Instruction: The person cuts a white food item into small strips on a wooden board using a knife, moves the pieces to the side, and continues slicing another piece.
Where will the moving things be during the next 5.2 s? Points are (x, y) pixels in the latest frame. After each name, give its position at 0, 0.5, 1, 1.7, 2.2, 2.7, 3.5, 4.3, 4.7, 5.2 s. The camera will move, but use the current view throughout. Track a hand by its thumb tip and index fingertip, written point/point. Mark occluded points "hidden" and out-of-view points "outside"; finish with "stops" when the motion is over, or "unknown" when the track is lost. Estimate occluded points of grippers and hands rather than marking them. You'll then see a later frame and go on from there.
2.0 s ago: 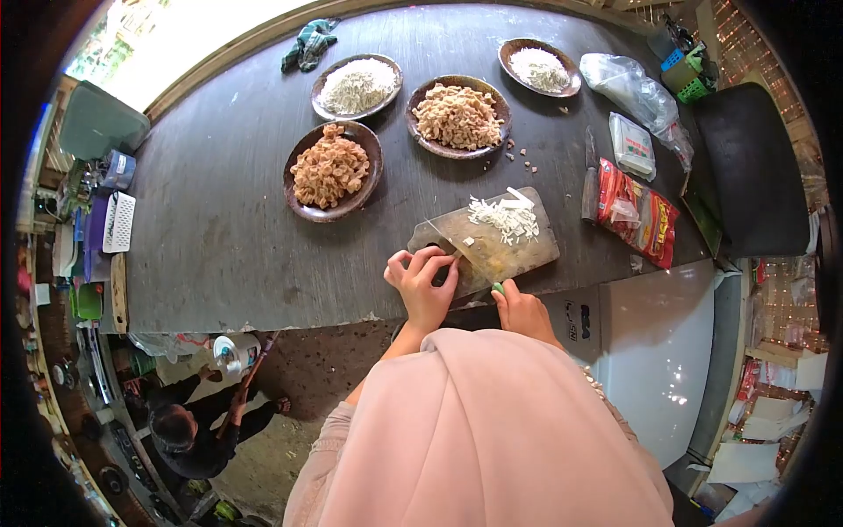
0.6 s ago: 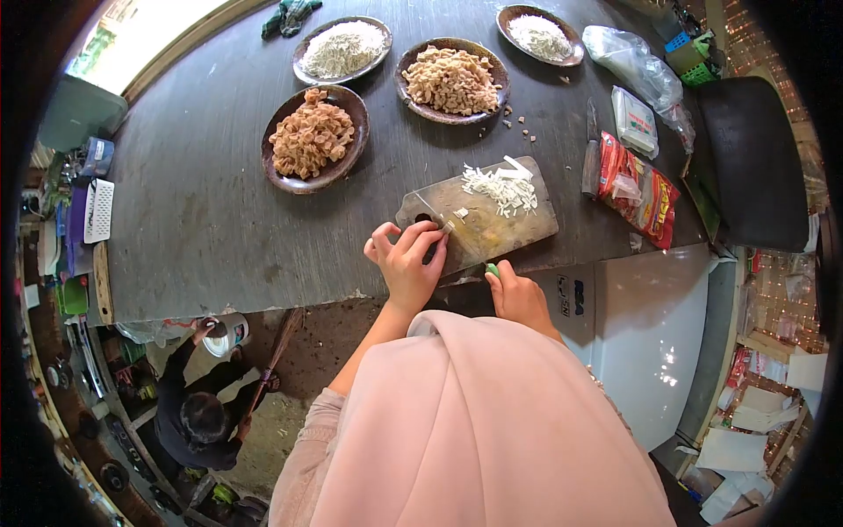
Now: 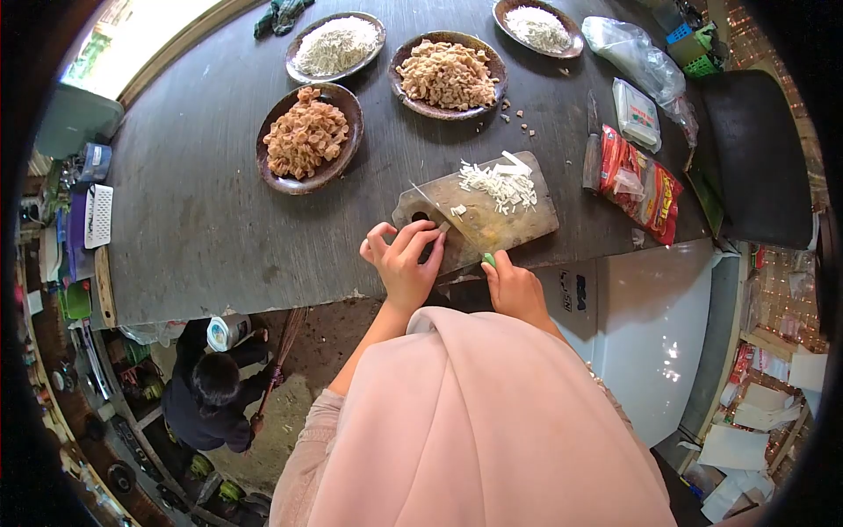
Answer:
green-handled knife: (456, 227) (459, 232) (456, 238) (451, 238) (451, 235) (450, 238) (449, 242) (495, 236) (517, 211) (537, 200)
small white food piece: (444, 228) (442, 228) (440, 230) (441, 232) (441, 231) (438, 234) (439, 234) (455, 213) (461, 210) (484, 170)
left hand: (438, 239)/(434, 237) (437, 239)/(434, 235) (438, 240)/(434, 237) (437, 242)/(433, 238) (434, 240)/(430, 237) (433, 241)/(429, 238) (431, 242)/(428, 240) (438, 237)/(434, 231) (450, 220)/(446, 217) (475, 170)/(477, 141)

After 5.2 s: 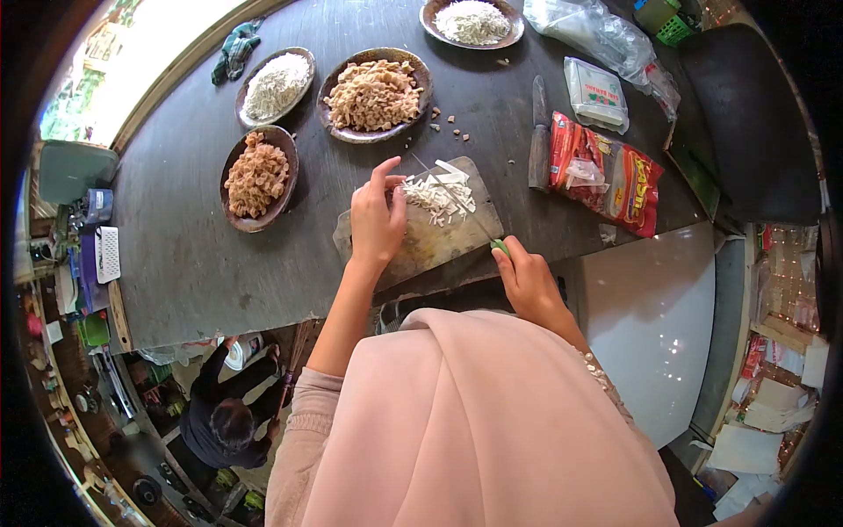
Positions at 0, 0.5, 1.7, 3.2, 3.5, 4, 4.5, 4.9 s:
green-handled knife: (468, 211) (487, 195) (461, 254) (426, 244) (425, 242) (416, 235) (418, 233) (428, 224)
long white food slice: hidden hidden (371, 180) (397, 230) stops
left hand: (398, 190)/(396, 161) (415, 196)/(417, 166) (362, 192)/(359, 186) (396, 245)/(394, 239) (393, 247)/(393, 243) (393, 248)/(388, 245) (392, 248)/(387, 242) (394, 241)/(393, 232)
right hand: (494, 251)/(504, 257) (516, 231)/(525, 238) (501, 238)/(511, 239) (451, 274)/(469, 277) (448, 274)/(465, 277) (443, 268)/(459, 270) (445, 269)/(462, 270) (453, 261)/(469, 262)

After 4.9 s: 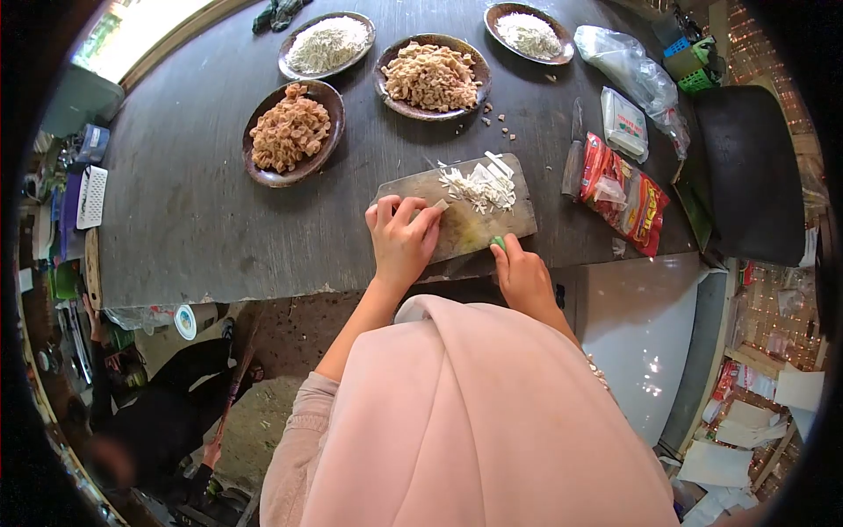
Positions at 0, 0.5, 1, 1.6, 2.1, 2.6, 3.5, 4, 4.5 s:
green-handled knife: (470, 209) (455, 219) stops
right hand: (491, 249)/(503, 253) (479, 255)/(492, 258) (475, 253)/(489, 257) stops

